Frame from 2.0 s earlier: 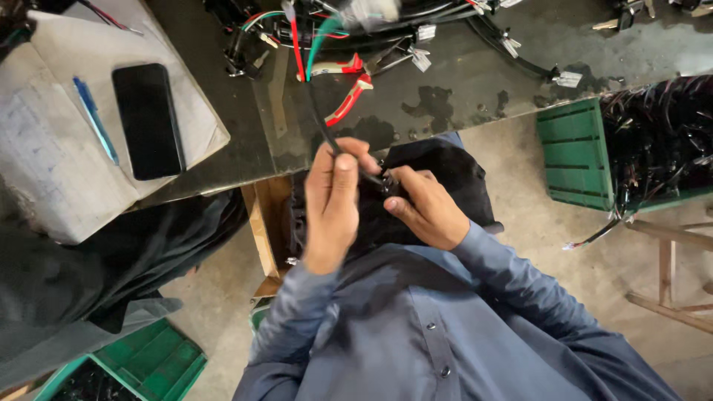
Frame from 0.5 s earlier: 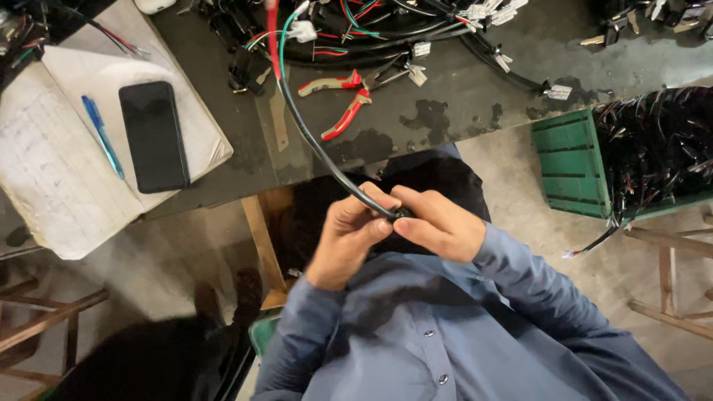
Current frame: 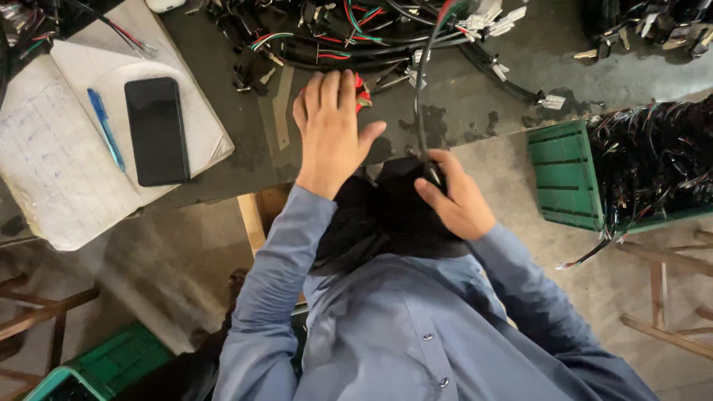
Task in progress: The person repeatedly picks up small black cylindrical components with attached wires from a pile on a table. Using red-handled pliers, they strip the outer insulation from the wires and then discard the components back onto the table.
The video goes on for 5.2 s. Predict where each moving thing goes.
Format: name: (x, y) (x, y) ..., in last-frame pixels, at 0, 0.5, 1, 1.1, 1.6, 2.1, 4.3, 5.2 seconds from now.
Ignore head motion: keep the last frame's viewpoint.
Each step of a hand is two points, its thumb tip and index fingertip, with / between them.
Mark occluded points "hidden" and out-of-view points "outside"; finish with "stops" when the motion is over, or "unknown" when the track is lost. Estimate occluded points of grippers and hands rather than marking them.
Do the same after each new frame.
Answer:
red-handled pliers: (361, 91) (380, 217) (386, 212) (385, 209) (382, 216) (383, 213) (323, 134) (326, 133)
black wired cylindrical component: (419, 117) (383, 124) (375, 138) (367, 131) (357, 135) (333, 200) outside hidden
bunch of black wired components: hidden hidden hidden hidden hidden hidden (351, 1) (377, 3)
left hand: (381, 123)/(349, 70) (396, 229)/(390, 213) (396, 227)/(387, 213) (390, 219)/(380, 209) (396, 227)/(382, 221) (397, 217)/(392, 190) (339, 149)/(319, 121) (339, 147)/(319, 122)
right hand: (421, 188)/(428, 161) (414, 197)/(409, 168) (411, 199)/(405, 167) (408, 201)/(403, 179) (410, 200)/(410, 176) (416, 244)/(408, 220) outside (420, 38)/outside

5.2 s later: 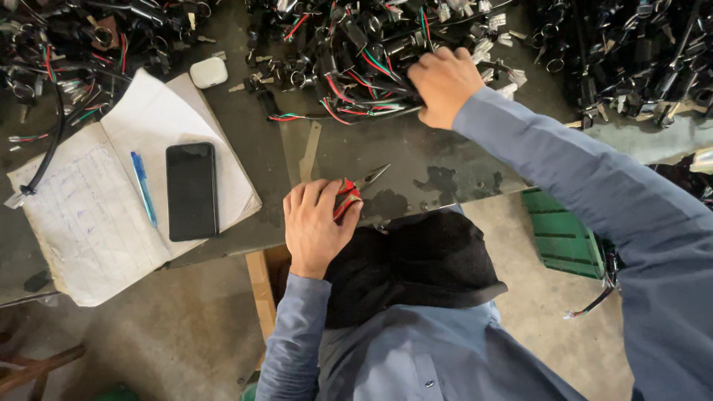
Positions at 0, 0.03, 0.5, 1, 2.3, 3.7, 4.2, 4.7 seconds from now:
red-handled pliers: (350, 192) (349, 192) (348, 192) (350, 198) (381, 158) stops
black wired cylindrical component: hidden hidden hidden hidden (409, 87) (291, 219) (326, 198) (327, 194)
bunch of black wired components: (390, 87) (389, 87) (378, 65) hidden hidden hidden hidden hidden
left hand: (357, 204)/(341, 181) (357, 203)/(340, 181) (357, 202)/(339, 182) (359, 207)/(345, 188) (386, 85)/(385, 79) (321, 231)/(350, 237) (340, 204)/(363, 213) (385, 232)/(374, 210)
right hand: (424, 114)/(421, 80) (419, 113)/(419, 77) (419, 95)/(417, 62) unknown

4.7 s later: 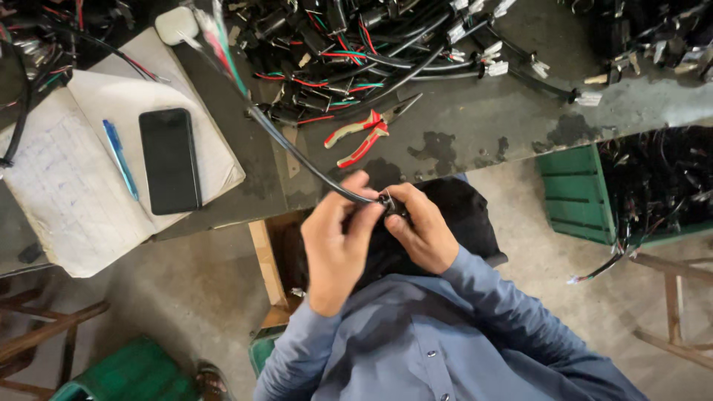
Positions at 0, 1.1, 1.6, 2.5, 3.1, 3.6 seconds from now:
red-handled pliers: (372, 126) (372, 126) (386, 157) (395, 235) (392, 239) (390, 242)
black wired cylindrical component: (314, 169) (336, 180) (429, 121) (371, 177) stops
left hand: (376, 210)/(364, 186) (398, 231)/(405, 222) (389, 172)/(380, 153) (395, 243)/(385, 236) (396, 250)/(386, 237) (400, 247)/(387, 236)
right hand: (386, 220)/(386, 197) (406, 232)/(403, 236) (435, 200)/(438, 176) (415, 226)/(412, 206) (416, 226)/(413, 211) (412, 224)/(408, 205)

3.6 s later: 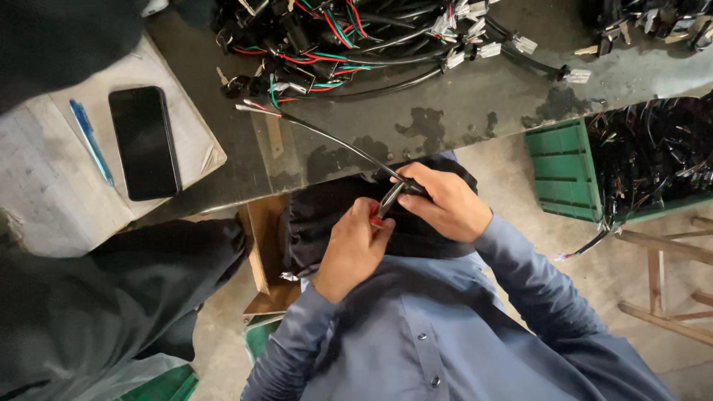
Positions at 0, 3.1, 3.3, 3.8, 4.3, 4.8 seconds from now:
red-handled pliers: (379, 216) (328, 63) (331, 66) (335, 79) (338, 134) (354, 111)
heap of black wired components: hidden hidden hidden hidden (357, 37) (352, 0)
left hand: (390, 221)/(376, 210) (358, 95)/(332, 65) (361, 96)/(336, 66) (360, 101)/(338, 72) (349, 153)/(334, 122) (353, 133)/(339, 104)

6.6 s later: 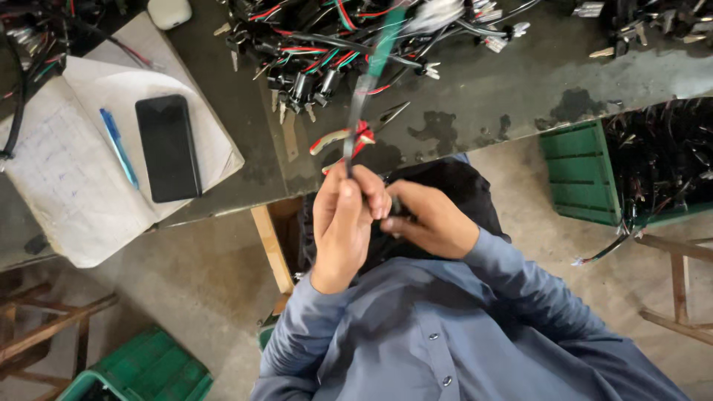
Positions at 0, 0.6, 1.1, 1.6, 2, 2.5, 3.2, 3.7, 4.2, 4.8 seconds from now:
red-handled pliers: (359, 134) (359, 134) (359, 134) (359, 134) (359, 134) (359, 134) (359, 134) (359, 134) (403, 220) (393, 205)
black wired cylindrical component: (350, 165) (348, 194) (414, 197) (320, 162) (318, 158) (313, 164) (316, 165) (357, 182) (383, 135) (377, 135)
left hand: (340, 195)/(362, 204) (339, 217)/(358, 220) (385, 207)/(393, 219) (377, 196)/(368, 179) (377, 200)/(356, 172) (371, 209)/(352, 183) (391, 210)/(392, 192) (411, 219)/(398, 193) (406, 239)/(396, 226) (394, 216)/(384, 206)
right hand: (383, 231)/(379, 211) (393, 231)/(381, 213) (476, 169)/(432, 134) (402, 217)/(402, 189) (394, 213)/(392, 190) (382, 218)/(386, 189) (395, 214)/(403, 197) (428, 218)/(409, 204) (425, 207)/(414, 182) (420, 199)/(414, 177)

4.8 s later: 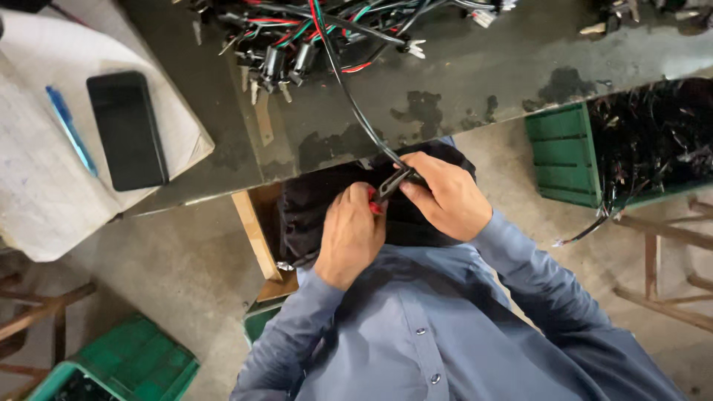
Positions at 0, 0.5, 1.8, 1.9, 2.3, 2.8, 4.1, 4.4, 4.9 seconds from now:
red-handled pliers: (378, 198) (385, 191) (350, 87) stops
black wired cylindrical component: hidden hidden hidden hidden (306, 21) (414, 164) (305, 159) (265, 160) (279, 155)
left hand: (380, 205)/(369, 196) (393, 200)/(380, 184) unknown
right hand: (406, 188)/(400, 165) (411, 184)/(416, 154) (435, 141)/(454, 108) (420, 132)/(431, 98) (366, 53)/outside (433, 159)/(393, 155) (375, 211)/(375, 181) (373, 217)/(373, 187) (370, 221)/(364, 191)

